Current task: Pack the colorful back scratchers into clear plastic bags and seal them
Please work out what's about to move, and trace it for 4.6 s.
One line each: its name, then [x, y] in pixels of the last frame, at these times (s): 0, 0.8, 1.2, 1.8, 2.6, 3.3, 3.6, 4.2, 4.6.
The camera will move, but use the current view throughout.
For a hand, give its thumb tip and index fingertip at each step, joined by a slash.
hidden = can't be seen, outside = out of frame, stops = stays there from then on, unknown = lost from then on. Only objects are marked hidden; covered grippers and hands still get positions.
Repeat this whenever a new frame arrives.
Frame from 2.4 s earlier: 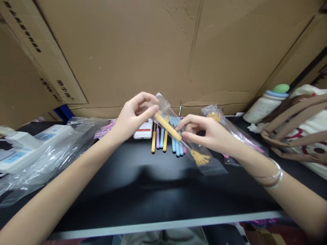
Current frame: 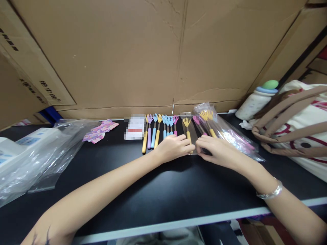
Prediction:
clear plastic bag: hidden hidden hidden hidden hidden [46, 131] [70, 119] [148, 149] [147, 147]
left hand: [193, 149]/[186, 148] [194, 151]/[191, 152] [194, 154]/[194, 153] [192, 152]/[190, 151] [81, 131]/[80, 126] [62, 122]/[62, 119] [93, 114]/[96, 107] [153, 141]/[156, 140] [141, 144]/[141, 144]
right hand: [200, 151]/[202, 154] [200, 153]/[203, 154] [201, 150]/[204, 151] [202, 150]/[204, 153] [201, 146]/[202, 149] [203, 145]/[201, 145] [196, 139]/[193, 139] [167, 142]/[169, 144] [170, 141]/[171, 144]

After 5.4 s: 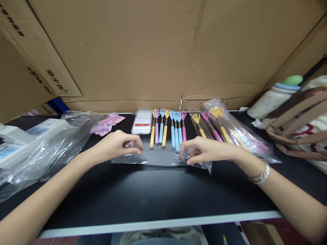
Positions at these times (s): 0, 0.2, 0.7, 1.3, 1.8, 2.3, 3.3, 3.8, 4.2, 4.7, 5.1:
clear plastic bag: [161, 156] [161, 152] [161, 152] [164, 149] [164, 146] [163, 143] [129, 109] [164, 150] [162, 143] [161, 144] [159, 140]
left hand: [141, 151]/[138, 150] [139, 148]/[136, 148] [138, 149]/[135, 147] [134, 143]/[132, 144] [131, 138]/[130, 139] [132, 137]/[130, 137] [114, 117]/[114, 111] [153, 158]/[159, 155] [151, 156]/[158, 156] [158, 161]/[161, 160] [159, 156]/[162, 154]
right hand: [187, 164]/[182, 159] [189, 158]/[185, 155] [191, 158]/[187, 156] [195, 147]/[191, 152] [194, 142]/[191, 150] [195, 143]/[191, 148] [201, 116]/[201, 110] [190, 134]/[187, 134] [188, 136]/[185, 136] [184, 138]/[188, 140] [191, 139]/[190, 139]

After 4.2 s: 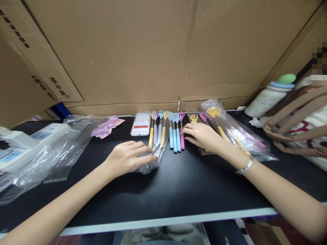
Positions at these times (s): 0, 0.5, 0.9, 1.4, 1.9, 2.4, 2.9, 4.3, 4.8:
clear plastic bag: [159, 143] [159, 144] [157, 141] [161, 136] [164, 139] [165, 140] [167, 139] [159, 134] [158, 135]
pink back scratcher: [182, 130] [184, 130] [187, 130] [196, 123] [189, 123] [187, 119] [186, 119] hidden [197, 193]
left hand: [149, 156]/[156, 156] [156, 161]/[159, 160] [157, 156]/[160, 154] [166, 148]/[166, 148] [170, 153]/[168, 153] [168, 153]/[168, 155] [167, 149]/[168, 150] [167, 147]/[172, 145] [166, 147]/[172, 144]
right hand: [185, 136]/[183, 136] [182, 138]/[186, 140] [189, 139]/[188, 139] [197, 130]/[196, 131] [193, 133]/[190, 131] [191, 130]/[188, 129] [190, 131]/[187, 130] unknown

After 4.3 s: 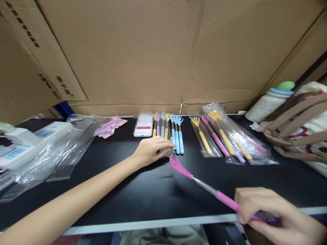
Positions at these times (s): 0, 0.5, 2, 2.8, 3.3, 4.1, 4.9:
clear plastic bag: [163, 135] [162, 136] [170, 140] stops
pink back scratcher: hidden [202, 194] [185, 165] [175, 163] [173, 158] [171, 142] [170, 139]
left hand: [170, 149]/[175, 147] [170, 148]/[176, 146] [172, 156]/[182, 152] [174, 159]/[182, 155] stops

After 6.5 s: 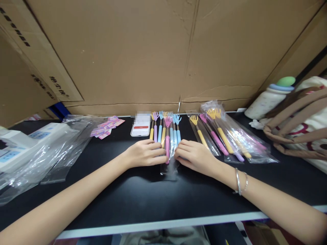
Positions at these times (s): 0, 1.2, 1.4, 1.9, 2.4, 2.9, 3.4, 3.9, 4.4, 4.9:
clear plastic bag: [169, 144] [170, 145] [170, 145] [169, 145] [170, 145] [171, 139] [180, 116] [168, 156] stops
pink back scratcher: [168, 140] [170, 141] [170, 141] [169, 141] [170, 141] [170, 136] [178, 123] [168, 149] stops
left hand: [166, 158]/[165, 157] [168, 159]/[168, 158] [167, 160]/[168, 160] [167, 152]/[165, 150] [165, 153]/[166, 154] [168, 143]/[167, 144] [186, 98]/[184, 97] [167, 122]/[168, 117] [170, 118]/[170, 117] [169, 119]/[169, 117]
right hand: [177, 155]/[177, 158] [174, 157]/[175, 159] [174, 157]/[175, 160] [174, 157]/[176, 159] [174, 158]/[174, 160] [178, 148]/[177, 152] [195, 95]/[203, 94] [172, 119]/[172, 111] [170, 119]/[170, 115] [169, 120]/[169, 117]

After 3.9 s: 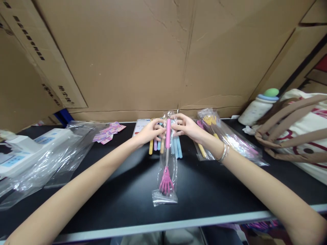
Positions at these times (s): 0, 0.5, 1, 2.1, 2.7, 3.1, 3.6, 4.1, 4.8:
clear plastic bag: [167, 160] [167, 160] [165, 161] [164, 165] [159, 168] [160, 169] stops
pink back scratcher: [168, 154] [167, 153] [165, 154] [166, 156] [161, 159] [161, 161] stops
left hand: [167, 128]/[167, 124] [169, 125]/[169, 124] [168, 125]/[168, 124] [167, 129]/[167, 128] [159, 128]/[160, 130] [164, 129]/[161, 131] [163, 129]/[162, 128] [163, 128]/[163, 129] [165, 131]/[164, 131]
right hand: [171, 125]/[171, 118] [169, 126]/[169, 122] [168, 127]/[168, 124] [171, 127]/[171, 126] [170, 131]/[168, 134] [167, 132]/[166, 132] [169, 132]/[168, 128] stops

